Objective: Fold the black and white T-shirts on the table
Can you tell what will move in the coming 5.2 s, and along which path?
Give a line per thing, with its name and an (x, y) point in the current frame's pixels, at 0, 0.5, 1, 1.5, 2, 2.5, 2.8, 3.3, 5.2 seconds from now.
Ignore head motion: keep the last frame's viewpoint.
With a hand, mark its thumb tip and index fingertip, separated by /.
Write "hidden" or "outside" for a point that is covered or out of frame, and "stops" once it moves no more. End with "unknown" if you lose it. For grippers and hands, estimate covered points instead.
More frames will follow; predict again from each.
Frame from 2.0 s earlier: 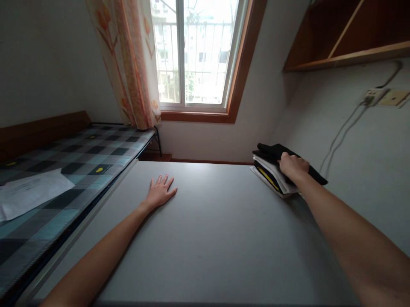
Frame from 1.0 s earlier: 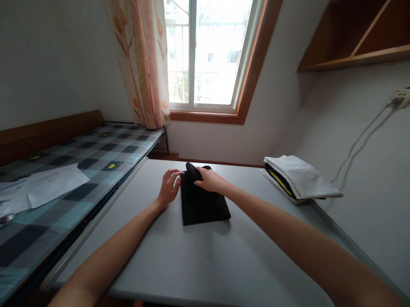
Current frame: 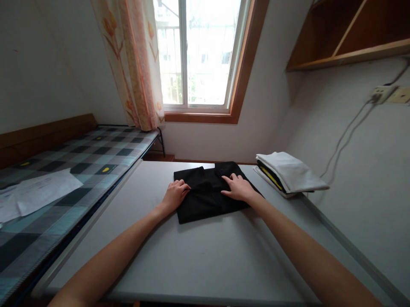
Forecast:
black T-shirt with pink lettering: (210, 193) (203, 184) (202, 188) (206, 187) (208, 196) (208, 198) (210, 197) (196, 187) (214, 183)
left hand: (189, 190)/(190, 191) (151, 172)/(150, 171) (187, 190)/(189, 186) (185, 189)/(186, 192) (155, 170)/(156, 171) (172, 183)/(183, 171) (162, 174)/(167, 172) (128, 169)/(127, 167) (217, 194)/(215, 165)
right hand: (222, 191)/(223, 177) (256, 177)/(253, 163) (213, 183)/(207, 179) (210, 167)/(206, 167) (243, 172)/(240, 171) (233, 184)/(219, 183) (242, 174)/(235, 175) (284, 167)/(276, 166) (228, 113)/(219, 122)

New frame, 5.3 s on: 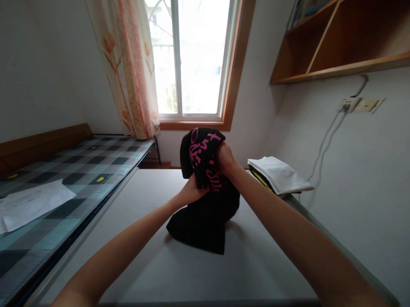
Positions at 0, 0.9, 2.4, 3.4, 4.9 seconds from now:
black T-shirt with pink lettering: (208, 188) hidden (130, 182) (136, 190) (136, 190)
white T-shirt: (281, 174) (281, 174) (266, 155) (219, 205) (215, 208)
right hand: (213, 129)/(205, 133) (234, 183)/(232, 183) (269, 157)/(269, 162) (229, 194)/(226, 186) (230, 171)/(233, 174)

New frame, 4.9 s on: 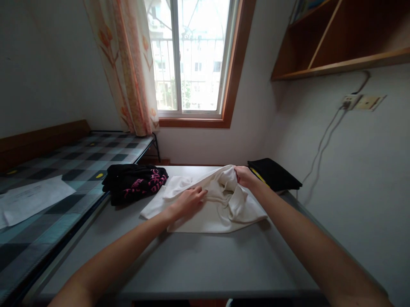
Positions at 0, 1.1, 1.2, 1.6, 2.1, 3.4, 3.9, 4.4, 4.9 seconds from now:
white T-shirt: (211, 203) (211, 192) (214, 194) (210, 197) (203, 202) (137, 182) (131, 183) stops
plain black T-shirt: (275, 174) (275, 174) (275, 174) (275, 174) (275, 174) hidden (239, 171) (267, 156) (257, 167)
left hand: (200, 200)/(206, 195) (146, 163)/(148, 161) (155, 170)/(159, 169) (178, 196)/(173, 191) (202, 175)/(200, 169) (147, 178)/(143, 168) stops

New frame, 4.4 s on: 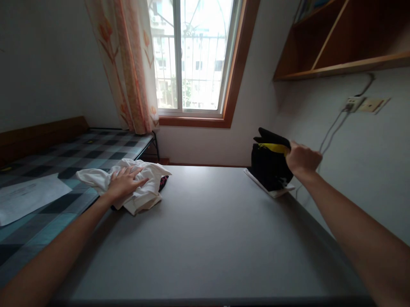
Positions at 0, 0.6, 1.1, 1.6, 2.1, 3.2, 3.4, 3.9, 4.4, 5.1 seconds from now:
plain black T-shirt: (270, 157) (259, 168) (223, 164) (204, 211) (204, 214) (215, 215) (214, 214) (218, 193) (219, 184) (219, 190)
left hand: (147, 179)/(143, 167) (147, 179)/(142, 168) (157, 177)/(156, 165) (199, 206)/(199, 198) (204, 210)/(209, 206) (210, 196)/(210, 192) (202, 177)/(198, 181) (185, 171)/(183, 168) (211, 204)/(214, 187) (210, 182)/(212, 181)
right hand: (287, 147)/(286, 144) (260, 173)/(264, 172) (238, 131)/(233, 141) (244, 172)/(244, 172) unknown

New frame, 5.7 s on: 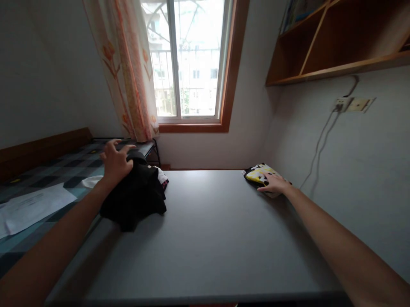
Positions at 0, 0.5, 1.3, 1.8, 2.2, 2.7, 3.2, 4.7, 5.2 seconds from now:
plain black T-shirt: (136, 193) (139, 202) (134, 197) stops
black T-shirt with yellow and white print: (259, 177) (252, 175) (201, 204) (205, 198) (201, 201) (203, 201) (201, 202) (203, 199) (209, 183)
left hand: (132, 158)/(135, 148) (153, 175)/(156, 170) (209, 191)/(206, 175) (209, 200)/(209, 187) (204, 182)/(205, 184) (210, 185)/(207, 186) (203, 184)/(204, 184) (188, 218)/(191, 207) (173, 168)/(172, 170)

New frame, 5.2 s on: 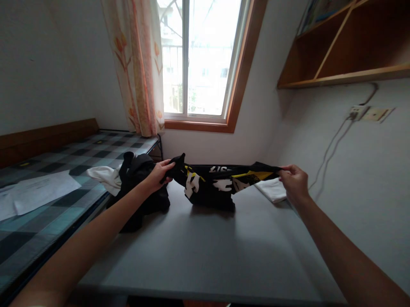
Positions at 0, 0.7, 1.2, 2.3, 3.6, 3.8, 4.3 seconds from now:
black T-shirt with yellow and white print: (213, 182) (215, 207) (214, 180) (164, 167) (155, 182) (144, 178) (144, 178)
white T-shirt: (273, 189) (273, 189) (273, 189) (273, 189) (230, 188) (207, 190) (211, 199)
left hand: (178, 164)/(176, 165) (200, 204)/(211, 201) (170, 163)/(174, 165) (141, 129)/(140, 127) (159, 166)/(161, 162) (179, 177)/(182, 174) (206, 202)/(211, 193)
right hand: (276, 170)/(277, 169) (223, 203)/(211, 195) (261, 173)/(260, 170) (238, 172)/(238, 169) (234, 189)/(236, 194) (234, 170)/(231, 173) (223, 197)/(220, 191)

